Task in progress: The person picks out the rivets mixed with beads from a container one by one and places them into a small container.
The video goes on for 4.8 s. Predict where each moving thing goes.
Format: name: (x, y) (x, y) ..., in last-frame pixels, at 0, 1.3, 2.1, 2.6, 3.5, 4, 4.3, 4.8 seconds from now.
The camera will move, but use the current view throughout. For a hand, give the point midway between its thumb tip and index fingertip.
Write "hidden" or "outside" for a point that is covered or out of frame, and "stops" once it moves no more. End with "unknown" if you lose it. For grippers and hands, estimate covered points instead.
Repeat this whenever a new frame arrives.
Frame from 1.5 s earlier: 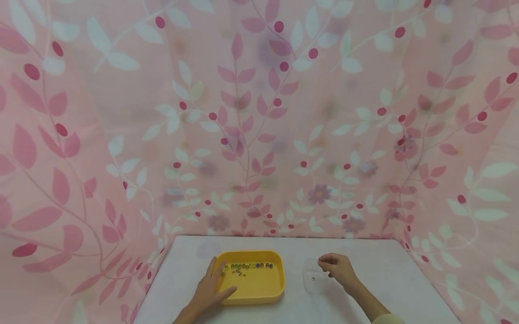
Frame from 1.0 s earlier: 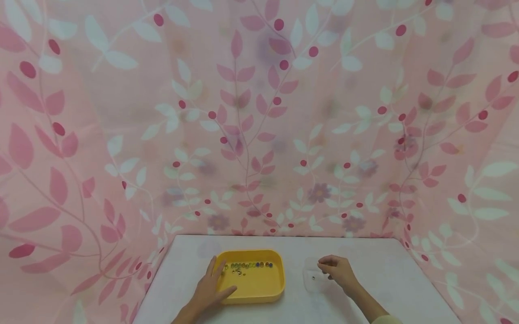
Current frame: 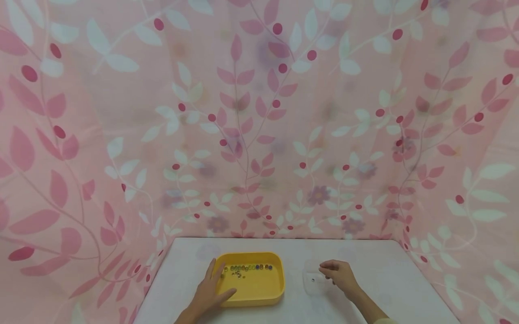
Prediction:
small metal rivet: (319, 269) (313, 279) hidden hidden hidden hidden hidden hidden
right hand: (320, 270) (319, 269) (314, 255) (296, 255) (283, 255) (278, 254) (275, 254) (272, 257)

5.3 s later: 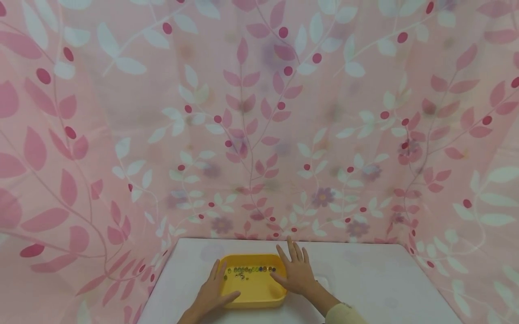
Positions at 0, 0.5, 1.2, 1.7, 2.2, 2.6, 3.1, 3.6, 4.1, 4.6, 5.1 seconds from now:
right hand: (273, 261) (271, 263) (268, 261) (265, 262) (261, 265) (259, 267) (256, 268) (254, 269) (252, 271) (252, 280) (251, 284)

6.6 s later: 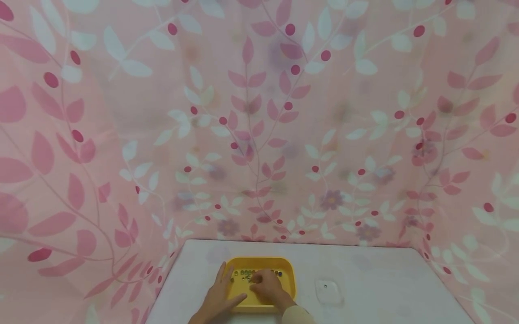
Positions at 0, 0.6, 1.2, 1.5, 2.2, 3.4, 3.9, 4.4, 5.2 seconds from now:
small metal rivet: hidden hidden (249, 281) (249, 281) (249, 279) (256, 276) (259, 272) (269, 267) (286, 266)
right hand: (249, 287) (247, 285) (247, 287) (247, 288) (248, 286) (253, 279) (257, 276) (267, 270) (284, 270)

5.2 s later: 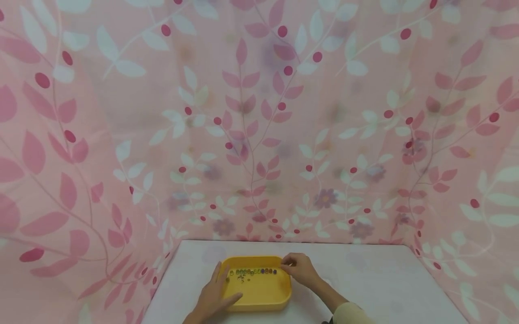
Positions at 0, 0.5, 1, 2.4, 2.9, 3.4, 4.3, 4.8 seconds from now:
small metal rivet: (281, 265) (291, 262) (300, 261) (315, 259) (321, 261) (326, 265) (328, 273) (327, 274)
right hand: (278, 268) (289, 265) (299, 262) (315, 261) (321, 261) (326, 265) (327, 274) (327, 275)

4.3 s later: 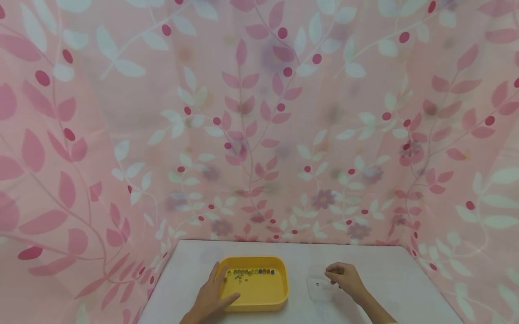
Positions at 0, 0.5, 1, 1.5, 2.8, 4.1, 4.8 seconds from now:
right hand: (325, 274) (325, 275) (324, 276) (324, 275) (324, 275) (305, 250) (294, 252)

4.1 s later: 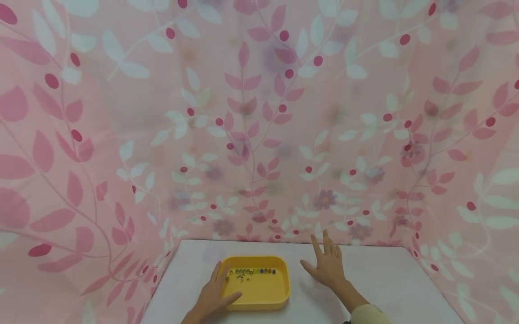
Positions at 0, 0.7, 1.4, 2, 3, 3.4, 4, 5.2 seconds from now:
right hand: (306, 250) (296, 252) (286, 257) (281, 259) (265, 266) (261, 268) (256, 270) (248, 272)

